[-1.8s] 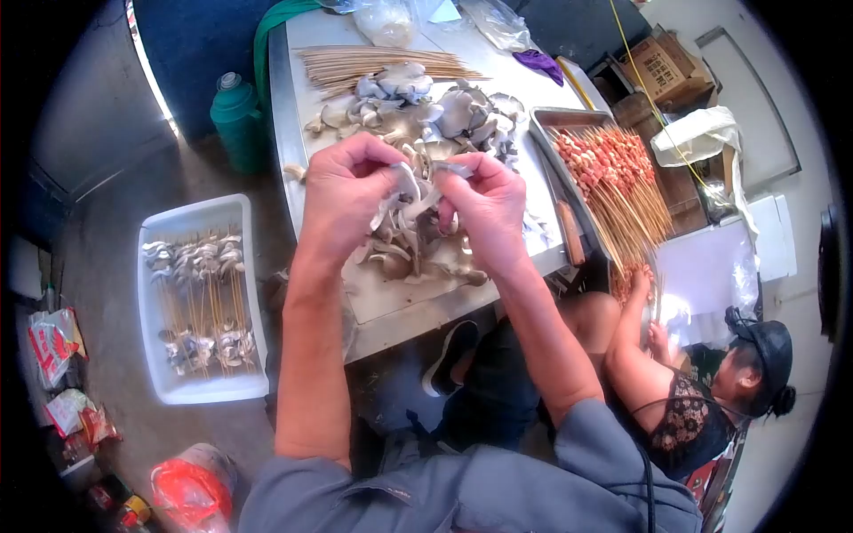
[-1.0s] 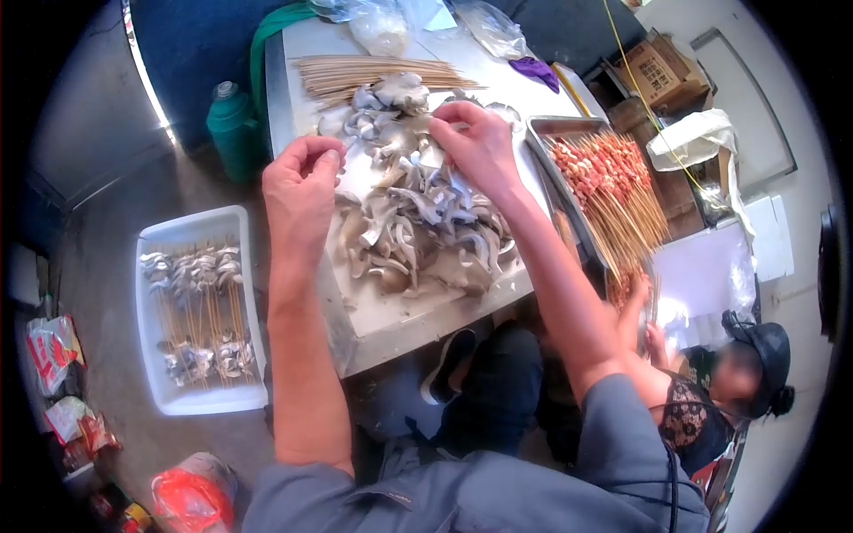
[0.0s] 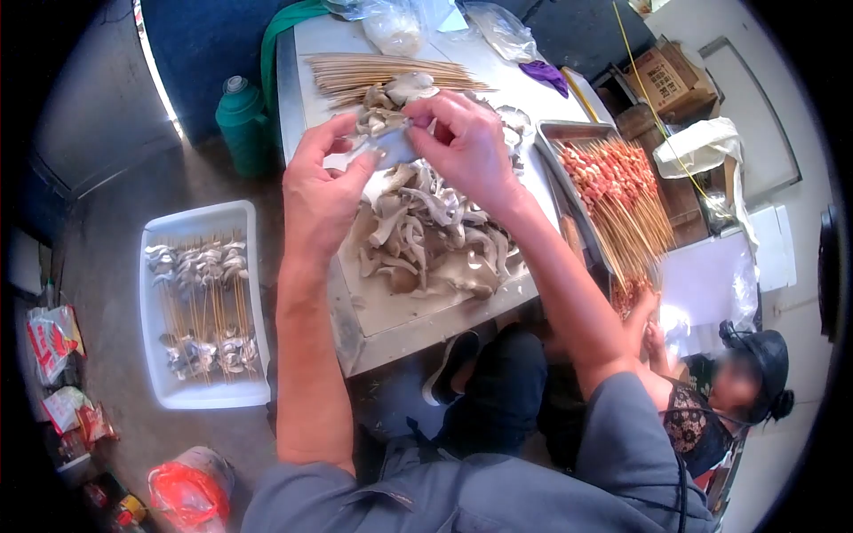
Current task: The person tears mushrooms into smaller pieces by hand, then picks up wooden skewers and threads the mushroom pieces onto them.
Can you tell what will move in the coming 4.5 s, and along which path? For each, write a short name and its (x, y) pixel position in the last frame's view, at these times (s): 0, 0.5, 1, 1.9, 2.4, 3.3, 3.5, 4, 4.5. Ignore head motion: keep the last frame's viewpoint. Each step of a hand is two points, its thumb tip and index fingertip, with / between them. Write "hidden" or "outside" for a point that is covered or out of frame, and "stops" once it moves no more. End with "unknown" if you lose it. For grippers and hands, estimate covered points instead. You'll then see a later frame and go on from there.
grey oyster mushroom: (391, 145) (384, 155) (400, 175) (413, 189) (442, 170) hidden hidden hidden hidden
grey oyster mushroom cluster: hidden hidden (435, 127) (435, 127) (435, 127) (424, 127) (411, 126) (374, 141) (393, 159)
left hand: (361, 148)/(354, 127) (365, 152)/(364, 139) (401, 170)/(403, 161) (404, 178)/(412, 173) (363, 157)/(366, 147) (352, 149)/(361, 143) (347, 139)/(349, 138) (367, 146)/(367, 134) (385, 149)/(388, 148)
right hand: (417, 130)/(416, 114) (410, 158)/(412, 145) (415, 176)/(417, 173) (417, 187)/(418, 176) (450, 171)/(448, 159) (443, 128)/(439, 120) (442, 127)/(439, 117) (418, 153)/(418, 137) (409, 157)/(409, 159)

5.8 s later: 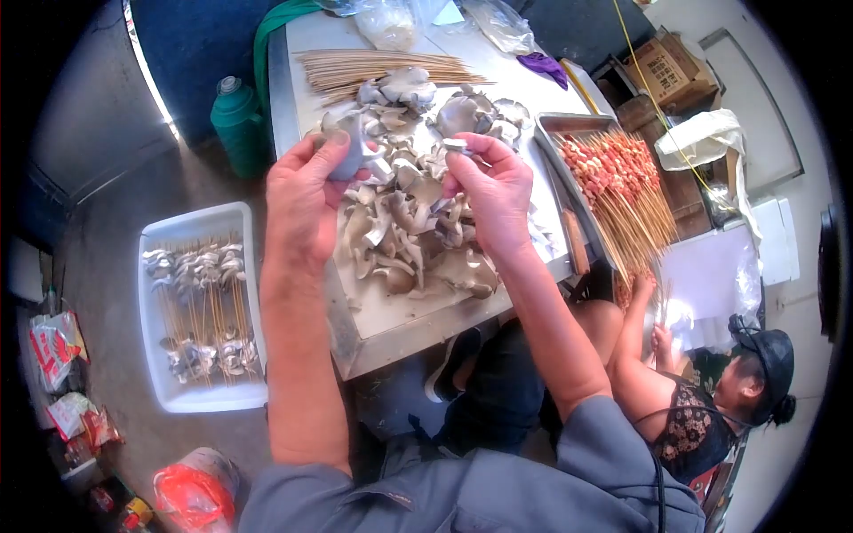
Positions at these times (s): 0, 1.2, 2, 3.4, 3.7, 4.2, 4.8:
grey oyster mushroom cluster: (349, 151) (420, 194) (427, 176) hidden hidden hidden hidden
small grey oyster mushroom: hidden hidden hidden hidden (385, 123) (359, 134) (398, 174)
left hand: (339, 134)/(347, 130) (403, 169)/(402, 173) (415, 189)/(407, 183) (406, 189)/(418, 185) (389, 178)/(401, 179) (351, 136)/(359, 132) (404, 178)/(399, 175)
right hand: (452, 154)/(453, 145) (438, 175)/(438, 170) (433, 177)/(431, 175) (365, 126)/(371, 110) (394, 117)/(395, 108) (389, 131)/(384, 123) (405, 172)/(407, 171)

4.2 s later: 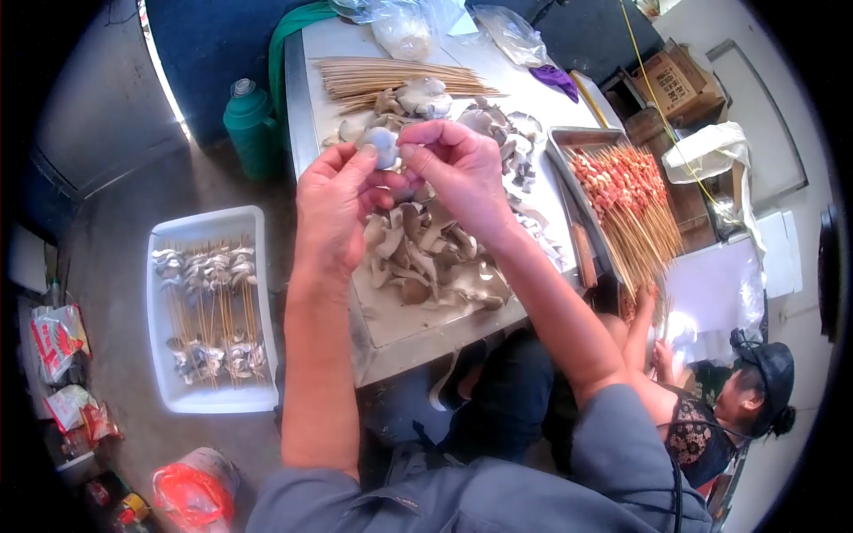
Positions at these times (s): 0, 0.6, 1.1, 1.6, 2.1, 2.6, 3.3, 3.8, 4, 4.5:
small grey oyster mushroom: (380, 145) (418, 186) (422, 182) hidden hidden hidden hidden hidden hidden hidden
round grey oyster mushroom: hidden hidden hidden hidden (517, 153) (492, 153) (534, 180) (529, 199) (536, 204) (524, 208)
left hand: (372, 147)/(379, 143) (424, 191)/(418, 187) (414, 179)/(416, 165) (406, 172)/(412, 164) (404, 170)/(413, 161) (429, 163)/(428, 153) (530, 188)/(532, 179) (526, 188)/(520, 189) (533, 200)/(530, 198) (506, 175)/(506, 182)
right hand: (410, 144)/(405, 135) (425, 185)/(426, 184) (490, 153)/(486, 151) (524, 142)/(520, 136) (526, 158)/(523, 150) (513, 170)/(512, 168) (543, 203)/(536, 194) (535, 208)/(529, 203) (541, 214)/(536, 212) (547, 207)/(546, 208)

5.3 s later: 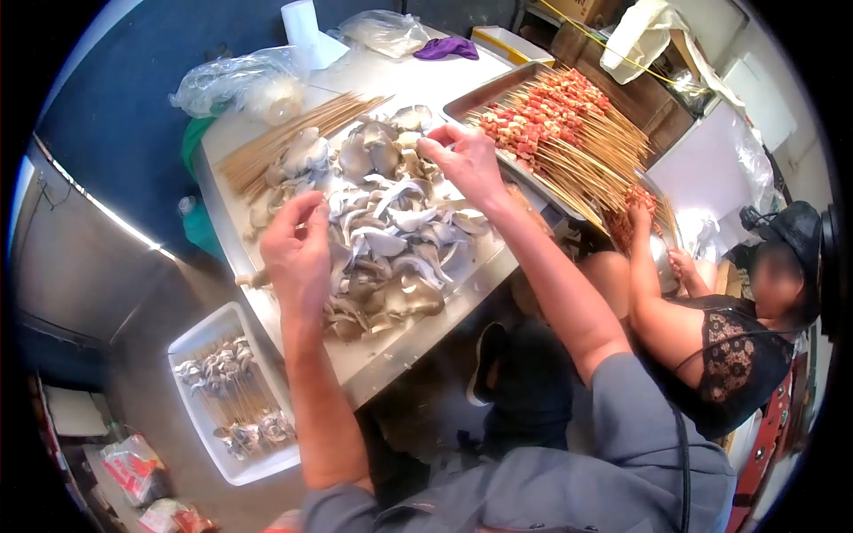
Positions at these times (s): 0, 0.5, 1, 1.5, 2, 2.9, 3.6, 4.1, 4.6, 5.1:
large grey oyster mushroom: hidden (412, 152) (409, 169) (378, 192) (368, 200) (347, 199) (373, 200) (379, 210) (388, 227) (378, 212)
left hand: (321, 205)/(320, 195) (322, 209)/(321, 198) (343, 194)/(341, 184) (373, 206)/(362, 187) (339, 197)/(342, 190) (349, 207)/(346, 192) (380, 215)/(369, 198) (382, 225)/(371, 206) (360, 233)/(361, 208) (366, 212)/(356, 193)
right hand: (424, 140)/(431, 142) (416, 150)/(428, 147) (429, 163)/(424, 162) (400, 203)/(391, 187) (397, 204)/(389, 194) (383, 215)/(380, 193) (388, 224)/(389, 215) (395, 216)/(393, 219) (420, 198)/(414, 208) (393, 217)/(399, 232)

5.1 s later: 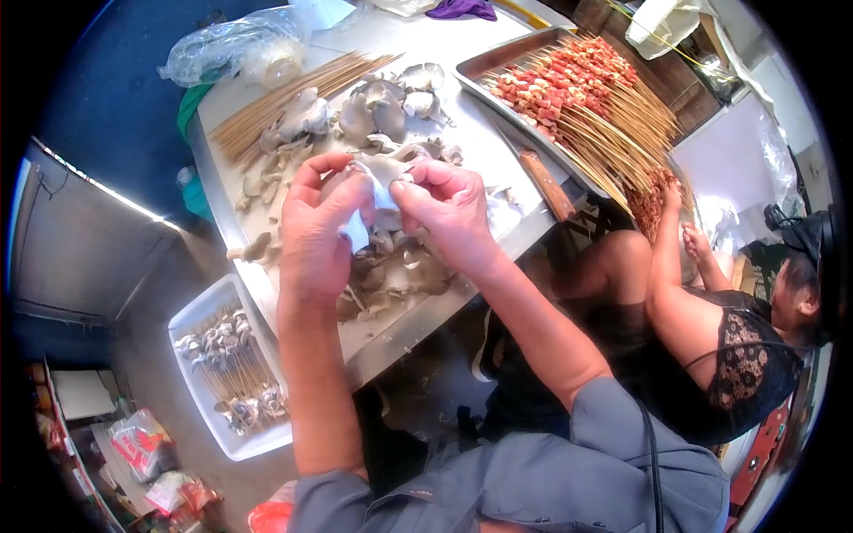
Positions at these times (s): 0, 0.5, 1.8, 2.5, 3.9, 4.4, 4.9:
large grey oyster mushroom: (377, 180) (376, 184) (348, 199) (381, 184) (399, 191) (400, 169) hidden
left hand: (362, 180)/(351, 158) (377, 193)/(357, 159) (332, 164)/(333, 147) (365, 173)/(357, 174) (366, 190)/(378, 180) (350, 176)/(341, 185) (309, 165)/(311, 173)
right hand: (394, 186)/(401, 203) (394, 195)/(403, 203) (360, 220)/(363, 215) (390, 186)/(386, 185) (422, 193)/(412, 194) (397, 190)/(402, 197) (453, 128)/(449, 138)

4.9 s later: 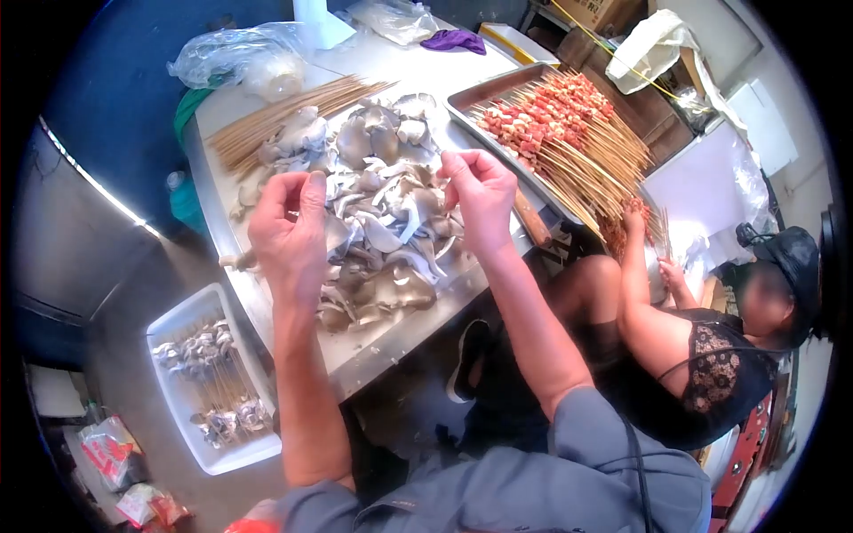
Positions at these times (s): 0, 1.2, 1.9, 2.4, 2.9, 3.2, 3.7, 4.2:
pale grey oyster mushroom: hidden (412, 127) (404, 124) (333, 176) (330, 196) (327, 199) (333, 195) (360, 212)
left hand: (319, 178)/(319, 185) (314, 176)/(315, 185) (316, 179)/(313, 176) (311, 181)/(311, 171) (319, 187)/(325, 174) (308, 185)/(314, 179) (320, 184)/(324, 173) (348, 199)/(351, 193)
right hand: (448, 156)/(443, 164) (415, 128)/(426, 135) (421, 119)/(423, 119) (359, 158)/(356, 157) (347, 178)/(350, 178) (340, 183)/(340, 183) (364, 180)/(369, 156) (365, 203)/(363, 198)

